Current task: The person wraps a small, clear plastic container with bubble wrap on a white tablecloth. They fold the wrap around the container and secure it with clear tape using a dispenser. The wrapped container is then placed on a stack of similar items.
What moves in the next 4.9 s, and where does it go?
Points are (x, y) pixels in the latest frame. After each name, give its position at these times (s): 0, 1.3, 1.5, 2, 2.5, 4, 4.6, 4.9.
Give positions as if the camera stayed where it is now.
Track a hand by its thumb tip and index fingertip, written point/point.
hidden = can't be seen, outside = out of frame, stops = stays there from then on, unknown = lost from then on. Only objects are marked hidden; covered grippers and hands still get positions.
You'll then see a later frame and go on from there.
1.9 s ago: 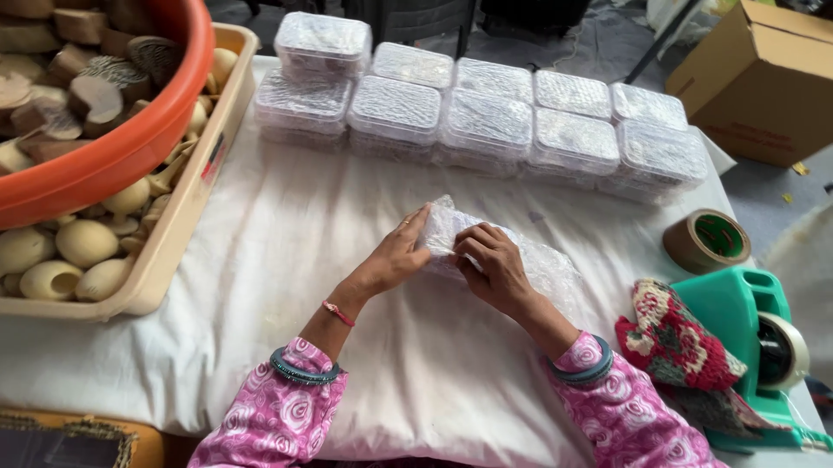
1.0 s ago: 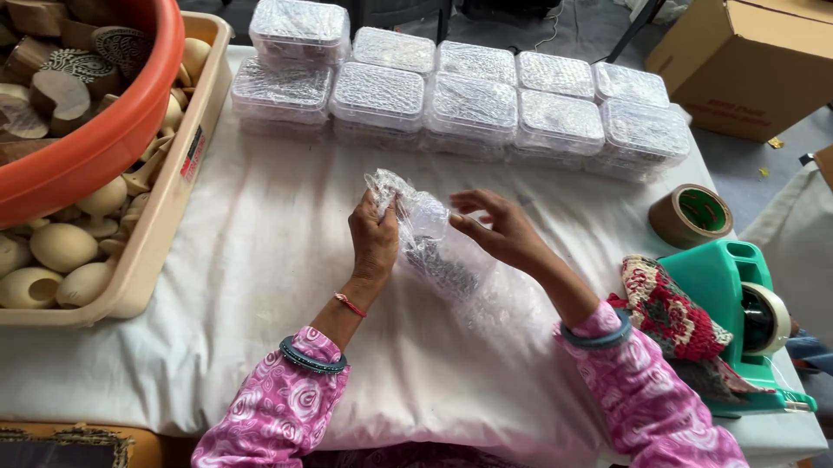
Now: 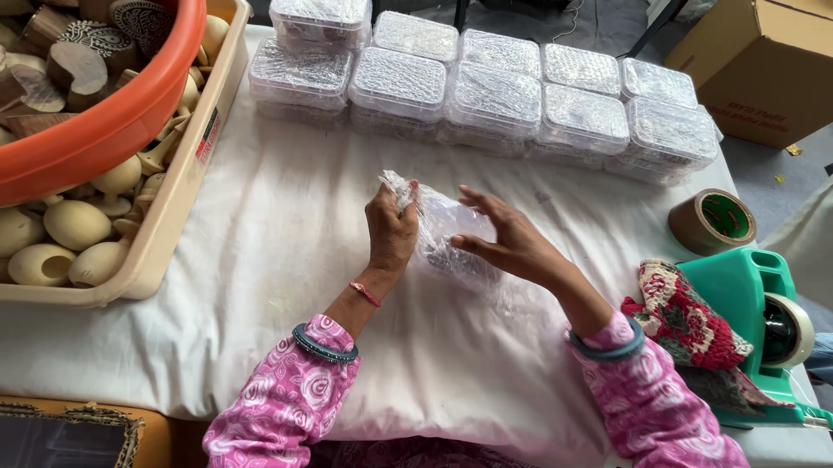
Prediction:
clear plastic container in bubble wrap: (458, 242) (472, 220) (471, 218) (466, 222) (482, 218) (494, 212) stops
left hand: (415, 191)/(407, 200) (409, 180)/(406, 176) (408, 181)/(407, 179) (414, 184)/(414, 178) (421, 185)/(424, 179) (427, 186)/(433, 165) (427, 181)/(438, 166) (418, 176)/(429, 166)
right hand: (453, 246)/(462, 190) (546, 259)/(537, 256) (506, 248)/(505, 238) (461, 237)/(477, 199) (465, 251)/(473, 214) (471, 218)/(464, 195) (454, 231)/(455, 207) (465, 187)/(467, 169)

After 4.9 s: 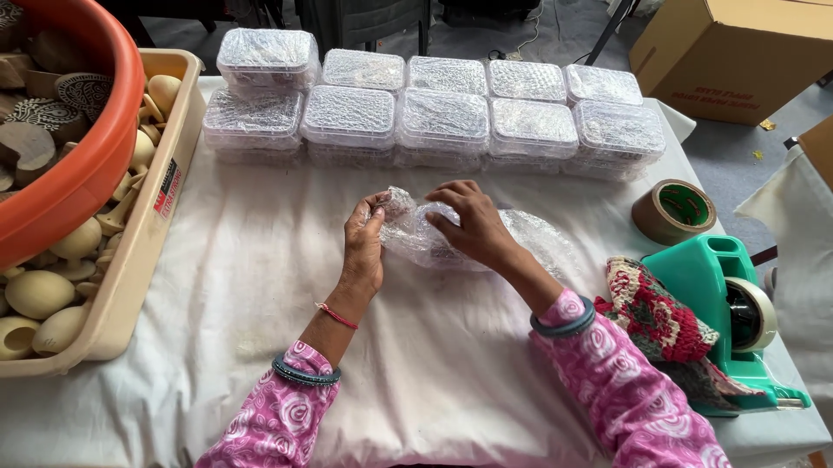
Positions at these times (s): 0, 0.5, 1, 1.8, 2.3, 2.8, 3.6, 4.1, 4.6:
clear plastic container in bubble wrap: (453, 238) (452, 240) (457, 241) (486, 244) (491, 246) (471, 245) (468, 247) stops
left hand: (382, 209)/(392, 198) (390, 210)/(394, 201) (389, 210)/(392, 202) (437, 207)/(437, 199) (454, 205)/(434, 176) (422, 244)/(423, 215) (438, 254)/(420, 209) (439, 261)/(449, 239) (440, 260)/(448, 235)
right hand: (426, 215)/(426, 197) (412, 246)/(409, 229) (408, 251)/(411, 242) (453, 256)/(454, 215) (448, 249)/(456, 226) (456, 252)/(465, 248) (461, 224)/(464, 227) (453, 222)/(465, 224) (449, 245)/(454, 223)

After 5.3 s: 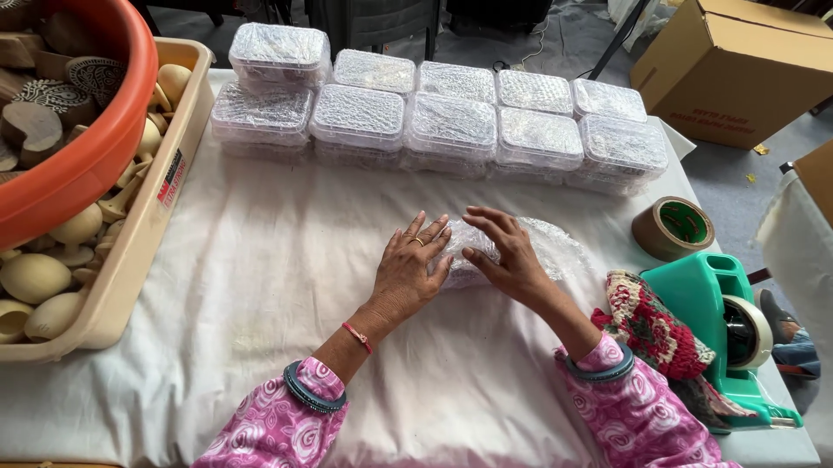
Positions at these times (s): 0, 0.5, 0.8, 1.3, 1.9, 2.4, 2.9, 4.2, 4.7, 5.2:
clear plastic container in bubble wrap: (469, 252) (471, 249) (474, 249) (479, 249) (476, 250) (475, 249) (484, 248) (500, 253) stops
left hand: (450, 259)/(448, 232) (451, 260)/(448, 230) (448, 257)/(450, 230) (461, 267)/(452, 232) (464, 269)/(449, 227) (458, 258)/(452, 231) stops
right hand: (462, 253)/(463, 221) (496, 248)/(499, 219) (468, 274)/(464, 245) (468, 261)/(463, 208) (464, 252)/(463, 245) (491, 270)/(472, 256) (467, 279)/(464, 232) (609, 209)/(606, 209) (596, 255)/(588, 237) (557, 250)/(559, 211)

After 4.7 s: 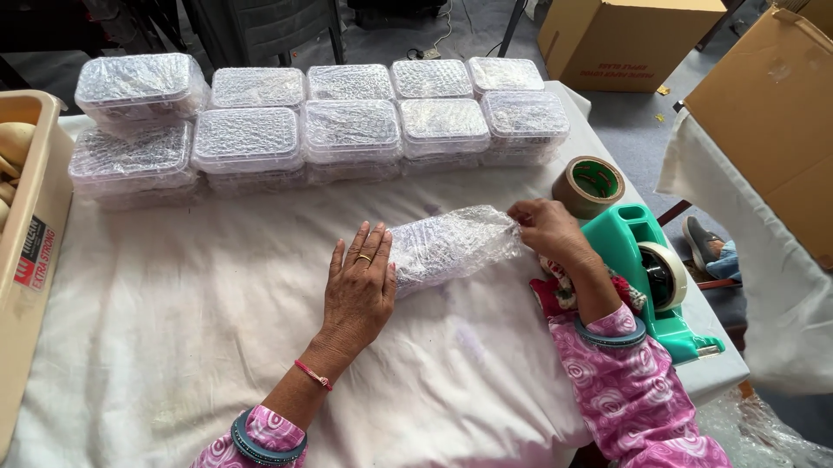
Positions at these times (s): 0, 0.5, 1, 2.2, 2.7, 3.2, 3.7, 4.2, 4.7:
right hand: (526, 229)/(516, 212) (486, 233)/(481, 194) (512, 216)/(507, 203) (498, 223)/(507, 225) (514, 254)/(514, 250) (480, 249)/(481, 241) (489, 244)/(486, 242) (497, 235)/(496, 227) (464, 249)/(457, 221)

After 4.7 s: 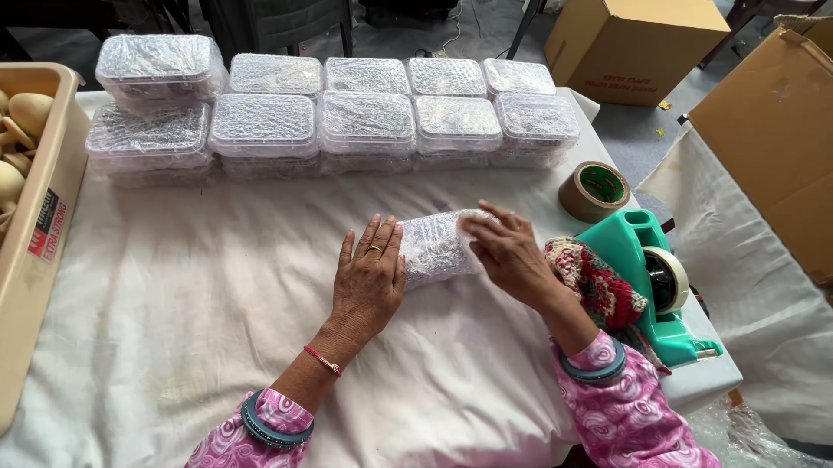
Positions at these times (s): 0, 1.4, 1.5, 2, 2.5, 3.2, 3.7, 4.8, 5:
right hand: (472, 244)/(466, 217) (467, 245)/(478, 244) (464, 244)/(480, 240) (485, 254)/(479, 253) (479, 268)/(478, 254) (483, 253)/(483, 247) (483, 253)/(482, 248) (493, 229)/(483, 224) (489, 215)/(497, 226)

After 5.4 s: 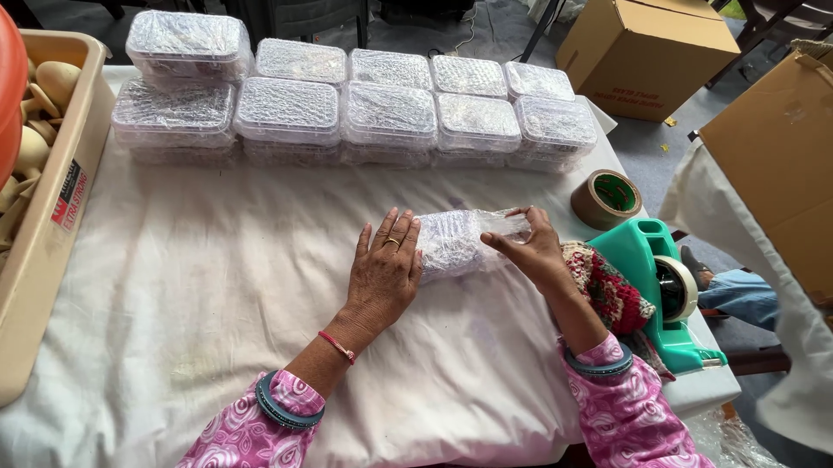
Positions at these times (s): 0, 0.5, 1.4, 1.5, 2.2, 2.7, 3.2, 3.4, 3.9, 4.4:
left hand: (418, 254)/(415, 221) (417, 253)/(414, 220) (432, 263)/(456, 235) (432, 264)/(456, 238) (420, 261)/(445, 205) (427, 262)/(447, 236) (425, 261)/(444, 243) (430, 257)/(440, 245) (458, 265)/(444, 239) (441, 243)/(440, 237)
right hand: (484, 236)/(504, 220) (497, 226)/(532, 177) (477, 221)/(496, 185) (475, 221)/(491, 188) (461, 245)/(449, 222) (460, 244)/(460, 233) (459, 248)/(452, 221) (449, 252)/(441, 223) (466, 267)/(463, 225) (465, 270)/(455, 262)

